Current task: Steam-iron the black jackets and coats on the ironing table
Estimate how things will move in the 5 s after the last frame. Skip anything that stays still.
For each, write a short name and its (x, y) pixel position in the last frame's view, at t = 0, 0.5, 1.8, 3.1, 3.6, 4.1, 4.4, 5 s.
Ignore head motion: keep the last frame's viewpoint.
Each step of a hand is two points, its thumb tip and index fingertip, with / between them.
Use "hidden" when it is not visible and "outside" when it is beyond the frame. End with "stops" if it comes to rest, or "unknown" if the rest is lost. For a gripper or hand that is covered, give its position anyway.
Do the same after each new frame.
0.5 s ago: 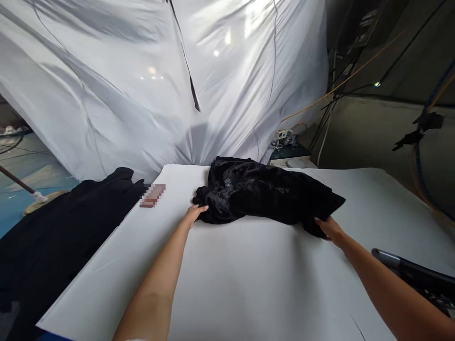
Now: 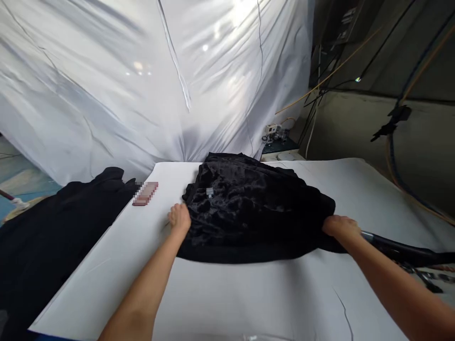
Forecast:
black jacket with plush lining: (255, 210) (248, 209) (254, 196) (250, 209) stops
steam iron with gray handle: (395, 254) (395, 254) (395, 254) (395, 254) (395, 254) (395, 254) (395, 254) (384, 268)
left hand: (189, 214)/(190, 212) (239, 246)/(237, 226) (199, 221)/(214, 209) (308, 257)/(311, 242) (320, 267)/(312, 245) (318, 265)/(318, 246) (324, 271)/(328, 253) (351, 287)/(346, 263)

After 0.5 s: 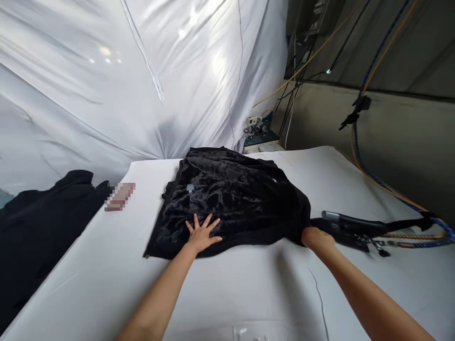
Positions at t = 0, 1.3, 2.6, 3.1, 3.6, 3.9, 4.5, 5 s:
black jacket with plush lining: (231, 202) (236, 189) (231, 202) (234, 202) stops
steam iron with gray handle: (343, 231) (343, 231) (343, 231) (343, 231) (343, 231) (343, 231) (347, 241) (338, 245)
left hand: (222, 239)/(219, 220) (181, 219)/(196, 205) (286, 240)/(289, 226) (296, 248)/(289, 229) (294, 247)/(294, 230) (299, 251)/(302, 235) (321, 262)/(317, 241) (259, 241)/(259, 241)

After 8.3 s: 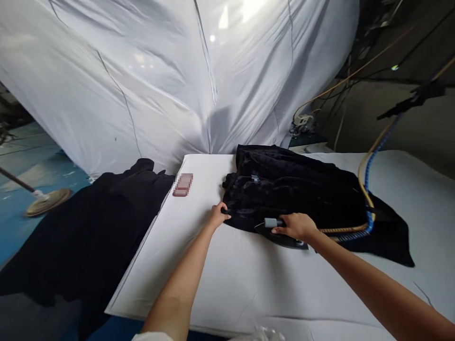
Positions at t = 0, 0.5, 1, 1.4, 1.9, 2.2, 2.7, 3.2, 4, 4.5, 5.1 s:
black jacket with plush lining: hidden (299, 197) (298, 199) (290, 199) (285, 197) (280, 196) (283, 194) (284, 193) (269, 188) (286, 199) (293, 194)
steam iron with gray handle: (284, 235) (274, 233) (255, 227) (245, 225) (240, 224) (238, 223) (248, 223) (234, 217) (232, 215) (258, 225) (236, 222)
right hand: (273, 227)/(282, 224) (260, 225)/(269, 219) (242, 221)/(250, 215) (232, 218)/(241, 214) (227, 216)/(236, 212) (225, 214)/(235, 211) (234, 214)/(244, 210) (222, 211)/(233, 209) (218, 207)/(229, 207) (242, 211)/(254, 213) (221, 212)/(232, 212)

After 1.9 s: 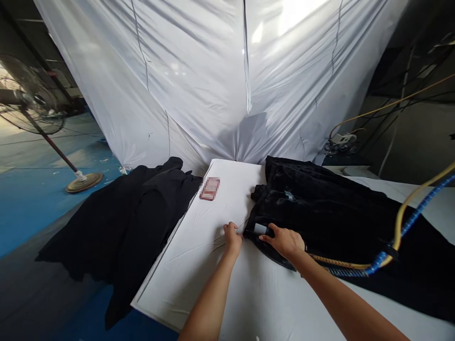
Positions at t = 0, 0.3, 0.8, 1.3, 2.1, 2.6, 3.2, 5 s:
black jacket with plush lining: (341, 227) (337, 225) (337, 223) (340, 222) (336, 217) (361, 235) (367, 229) (346, 226)
steam iron with gray handle: (274, 245) (272, 243) (283, 246) (268, 236) (265, 233) (296, 251) (269, 242) (303, 263)
left hand: (238, 236)/(236, 228) (230, 233)/(230, 228) (245, 230)/(243, 231) (243, 234)/(243, 236) (226, 230)/(227, 235) (231, 235)/(231, 240) (235, 234)/(235, 238) (241, 236)/(233, 234)
right hand: (261, 234)/(269, 230) (259, 231)/(268, 228) (269, 232)/(278, 230) (255, 226)/(265, 226) (251, 221)/(261, 223) (278, 230)/(289, 235) (254, 228)/(264, 229) (284, 247)/(295, 247)

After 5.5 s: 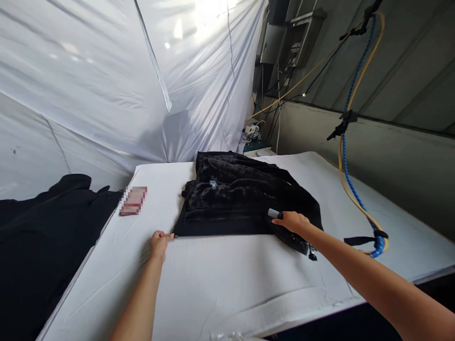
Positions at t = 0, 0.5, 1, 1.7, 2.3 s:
steam iron with gray handle: (289, 233) (278, 240) (271, 239) (285, 243) (301, 225)
left hand: (172, 234)/(162, 236) (214, 230)/(215, 221) (205, 227)/(207, 222) (202, 230)/(201, 218) (229, 230)/(231, 227)
right hand: (272, 219)/(281, 219) (264, 235)/(270, 229) (257, 231)/(263, 227) (268, 230)/(277, 231) (287, 219)/(289, 214)

